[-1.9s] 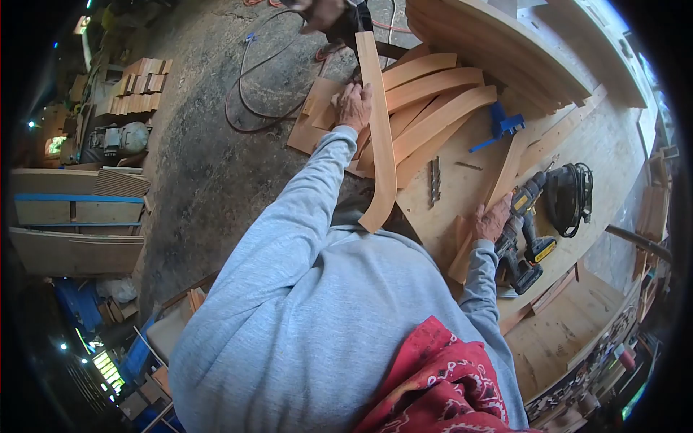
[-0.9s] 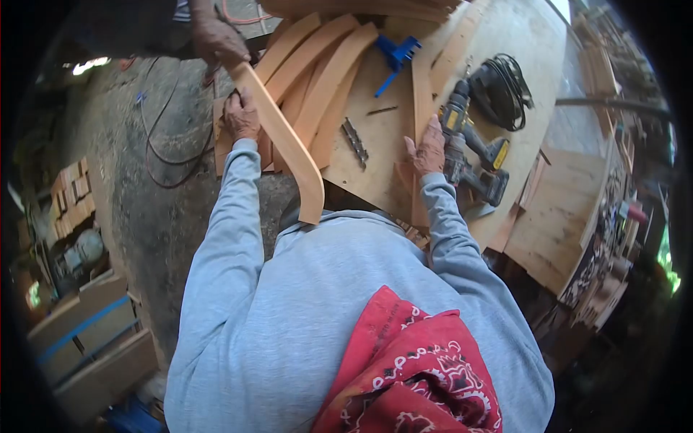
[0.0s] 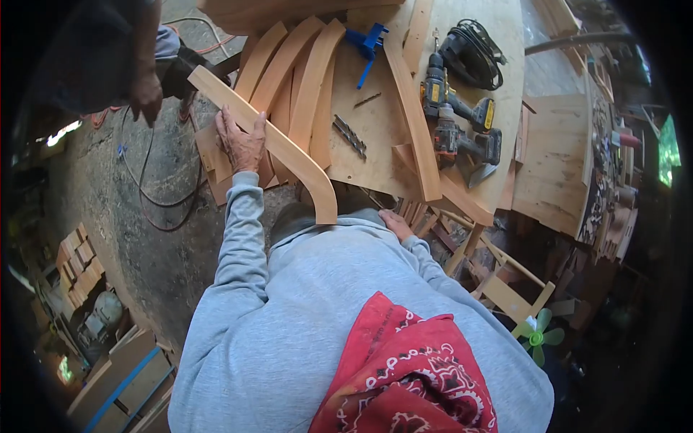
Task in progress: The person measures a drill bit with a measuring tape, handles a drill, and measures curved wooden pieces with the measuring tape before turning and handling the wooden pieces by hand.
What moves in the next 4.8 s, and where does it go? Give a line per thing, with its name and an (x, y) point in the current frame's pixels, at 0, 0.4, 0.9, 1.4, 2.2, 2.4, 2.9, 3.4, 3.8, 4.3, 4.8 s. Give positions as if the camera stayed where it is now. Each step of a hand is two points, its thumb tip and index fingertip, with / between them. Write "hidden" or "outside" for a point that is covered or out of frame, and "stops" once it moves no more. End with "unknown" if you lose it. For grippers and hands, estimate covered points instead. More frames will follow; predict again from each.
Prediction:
yellow and black tape measure: hidden hidden hidden (483, 178) (265, 124) (294, 86) (297, 72) (298, 71) (266, 41) (254, 27) (257, 25)
left hand: (265, 117)/(223, 106) (274, 114)/(234, 97) (272, 115)/(237, 100) (257, 153)/(244, 142) (246, 132)/(247, 132) (238, 123)/(239, 126) (251, 119)/(241, 121) stops
right hand: (378, 213)/(378, 210) (371, 222)/(371, 216) (448, 158)/(463, 152) (482, 164)/(485, 159) (264, 136)/(259, 116) (294, 97)/(281, 85) (295, 79)/(285, 73) (297, 79)/(285, 72) (266, 48)/(251, 42) (249, 36)/(240, 31) (253, 36)/(242, 30)

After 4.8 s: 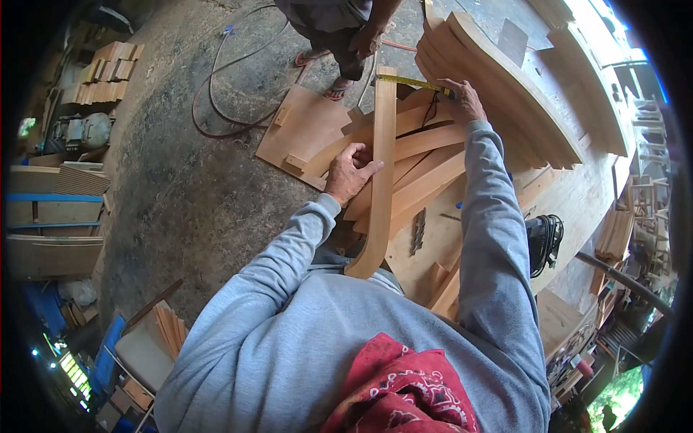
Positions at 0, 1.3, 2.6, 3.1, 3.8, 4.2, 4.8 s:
yellow and black tape measure: (452, 93) (438, 228) (396, 292) (313, 354) hidden hidden hidden
left hand: (382, 164)/(368, 151) (376, 235)/(365, 212) (330, 271)/(330, 264) (227, 302)/(233, 295) (161, 319)/(161, 319) (157, 326)/(156, 324) outside
right hand: (441, 97)/(439, 82) (436, 234)/(431, 221) (384, 296)/(391, 291) (304, 356)/(313, 347) (285, 363)/(294, 350) (287, 360)/(294, 347) (282, 363)/(287, 351)

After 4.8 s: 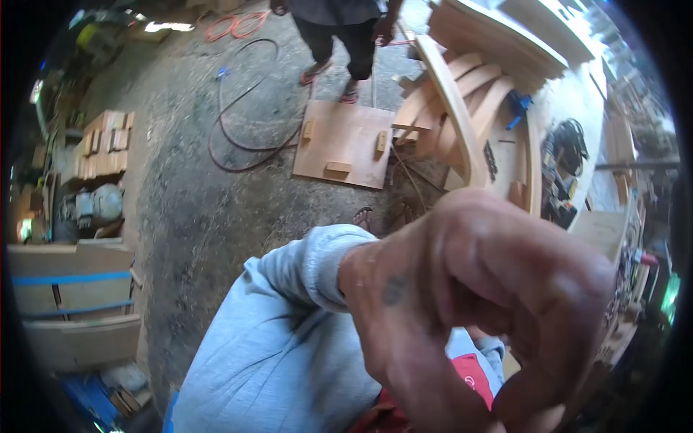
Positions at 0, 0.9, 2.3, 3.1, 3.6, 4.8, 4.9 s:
yellow and black tape measure: hidden (135, 336) (467, 283) (553, 220) (544, 223) stops
left hand: outside/(507, 421) (385, 298)/(388, 274) (455, 361)/(500, 341) (626, 308)/(626, 298) (597, 280)/(605, 268) (487, 214)/(476, 192) (480, 212)/(470, 188)
right hand: (433, 326)/(433, 311) (265, 413)/(210, 343) (459, 282)/(461, 277) (544, 219)/(546, 215) (539, 224)/(542, 219) (554, 189)/(557, 178) (545, 174)/(548, 168)

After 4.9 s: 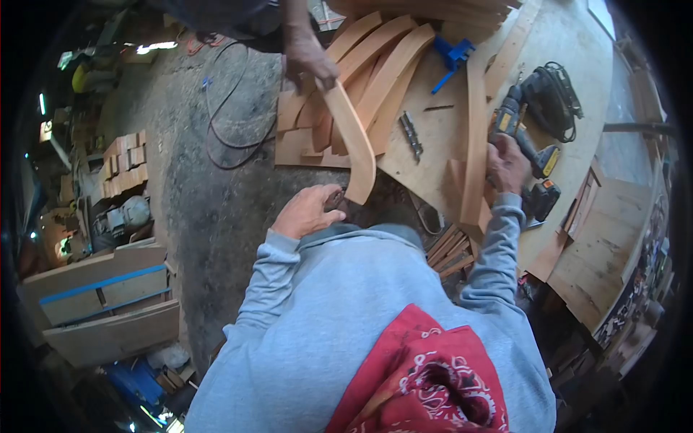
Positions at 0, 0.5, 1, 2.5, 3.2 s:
long wooden piece with a curved end: (346, 121) (346, 121) (346, 121) (342, 107) (320, 168)
blue doweling jig: (453, 55) (453, 55) (453, 55) (449, 215) (444, 242)
left hand: (342, 216)/(338, 188) (336, 216)/(331, 186) (326, 219)/(317, 184) (349, 168)/(381, 164) (332, 200)/(375, 173)
right hand: (489, 146)/(496, 137) (441, 116)/(452, 109) (441, 67)/(449, 73) (436, 234)/(439, 224) (429, 261)/(432, 250)

